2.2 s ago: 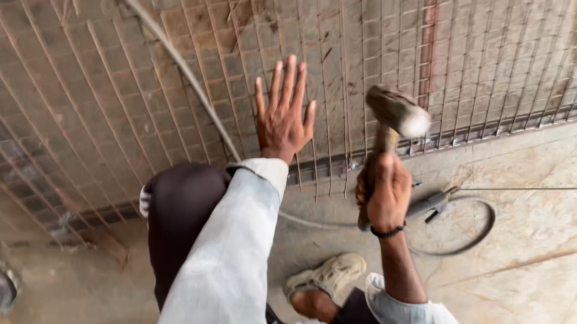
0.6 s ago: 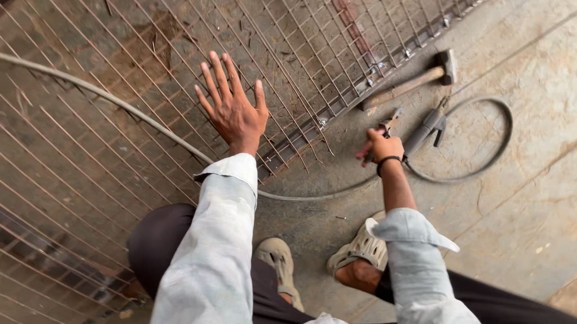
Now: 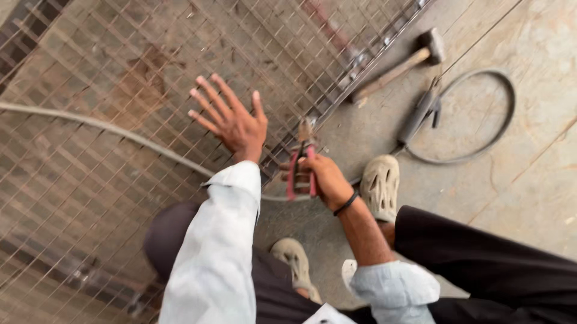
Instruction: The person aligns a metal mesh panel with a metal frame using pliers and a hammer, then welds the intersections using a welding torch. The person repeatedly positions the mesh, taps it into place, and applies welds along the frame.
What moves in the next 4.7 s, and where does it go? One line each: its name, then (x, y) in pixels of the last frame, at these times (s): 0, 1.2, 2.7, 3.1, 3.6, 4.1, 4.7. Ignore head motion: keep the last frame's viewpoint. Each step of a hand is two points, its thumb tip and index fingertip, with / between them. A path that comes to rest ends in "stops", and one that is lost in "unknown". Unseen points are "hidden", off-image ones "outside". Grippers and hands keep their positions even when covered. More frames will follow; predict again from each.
red-handled pliers: (304, 155) (287, 142) (307, 125) (283, 140) (281, 153) (313, 107) (325, 108)
left hand: (255, 92)/(214, 75) (259, 97)/(215, 75) (285, 112)/(265, 80) (313, 122)/(294, 140) (296, 117)/(281, 145) (299, 78)/(294, 113) (347, 106)/(344, 82)
right hand: (304, 157)/(294, 157) (275, 147)/(286, 147) (307, 111)/(300, 120) (278, 136)/(275, 140) (287, 126)/(279, 138) (312, 93)/(331, 103) (294, 109)/(298, 112)

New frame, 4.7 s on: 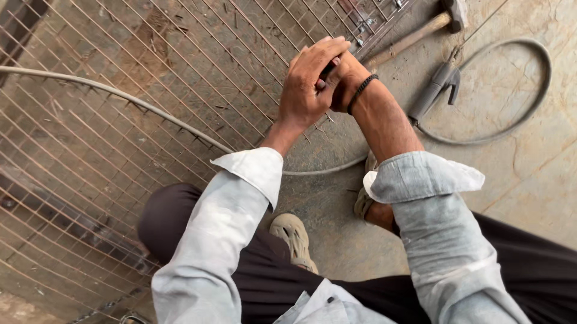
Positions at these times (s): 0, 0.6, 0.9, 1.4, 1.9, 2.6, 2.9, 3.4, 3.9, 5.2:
welding torch with electrode and cable: (436, 88) (436, 88) (438, 88) (440, 89) (497, 96) (484, 182) (476, 193) (515, 176) (501, 209) (479, 226)
left hand: (348, 69)/(347, 44) (321, 41)/(331, 62) (320, 39)/(322, 65) (310, 36)/(314, 68) (313, 34)/(316, 65) (318, 23)/(318, 58) (317, 23)/(319, 57) (316, 24)/(318, 57) (308, 23)/(314, 56) (307, 23)/(314, 56)
right hand: (296, 75)/(300, 79) (312, 67)/(318, 79) (403, 98)/(424, 97) (428, 90)/(453, 101) (472, 97)/(506, 86) (455, 200)/(507, 158) (479, 201)/(503, 164) (495, 198)/(521, 160) (491, 204)/(492, 197) (484, 200)/(469, 211)

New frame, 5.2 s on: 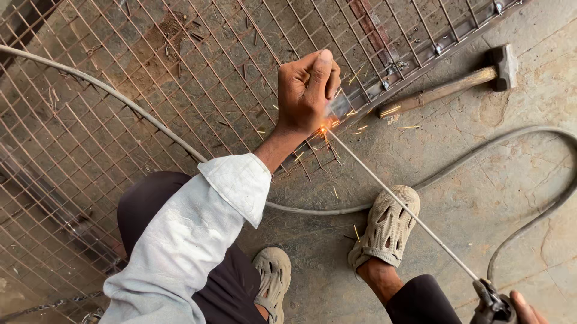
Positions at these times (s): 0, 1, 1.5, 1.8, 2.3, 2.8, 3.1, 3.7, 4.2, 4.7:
welding torch with electrode and cable: (493, 308) (490, 309) (485, 306) (485, 306) (487, 300) (494, 300) (512, 296) (495, 303) (501, 304) (500, 306)
right hand: (505, 278)/(483, 285) (505, 279)/(484, 284) (503, 279)/(486, 285) (501, 281)/(489, 282) (503, 274)/(488, 279) (510, 270)/(498, 273) (510, 271)/(508, 266) (501, 294)/(507, 267) (499, 298)/(516, 273) (503, 301)/(515, 272)

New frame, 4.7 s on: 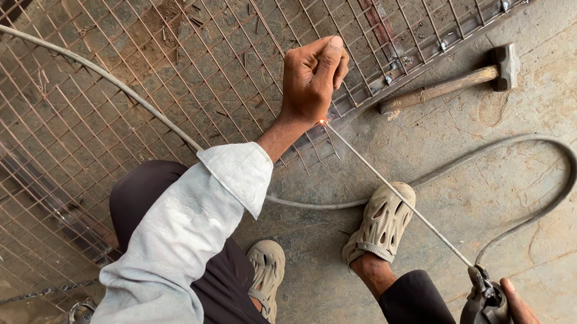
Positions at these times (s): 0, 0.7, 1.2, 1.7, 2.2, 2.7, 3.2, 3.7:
welding torch with electrode and cable: (485, 300) (484, 299) (483, 299) (484, 300) (487, 301) (486, 301) (508, 305) outside
left hand: (335, 41)/(337, 79) (334, 39)/(337, 75) (334, 40)/(337, 77) (335, 38)/(338, 75) (334, 40)/(337, 77) (336, 39)/(335, 76) (338, 42)/(339, 78) (347, 44)/(337, 76)
right hand: (488, 295)/(501, 268) (486, 298)/(499, 270) (489, 299)/(499, 269) (488, 300)/(498, 268) (488, 300)/(498, 271) (486, 302)/(496, 276) (478, 305)/(489, 282) (470, 320)/(489, 304)

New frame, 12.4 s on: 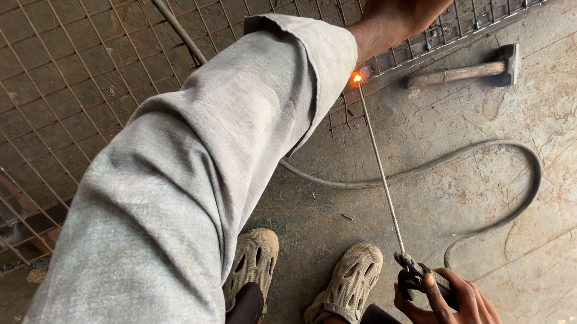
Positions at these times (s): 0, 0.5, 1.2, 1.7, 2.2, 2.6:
welding torch with electrode and cable: (424, 281) (424, 282) (427, 286) (450, 275) (451, 271) (455, 265)
right hand: (403, 287)/(429, 267) (401, 289)/(427, 268) (405, 293)/(435, 270) (429, 280)/(480, 271) (420, 273)/(482, 264) (423, 271)/(482, 260)

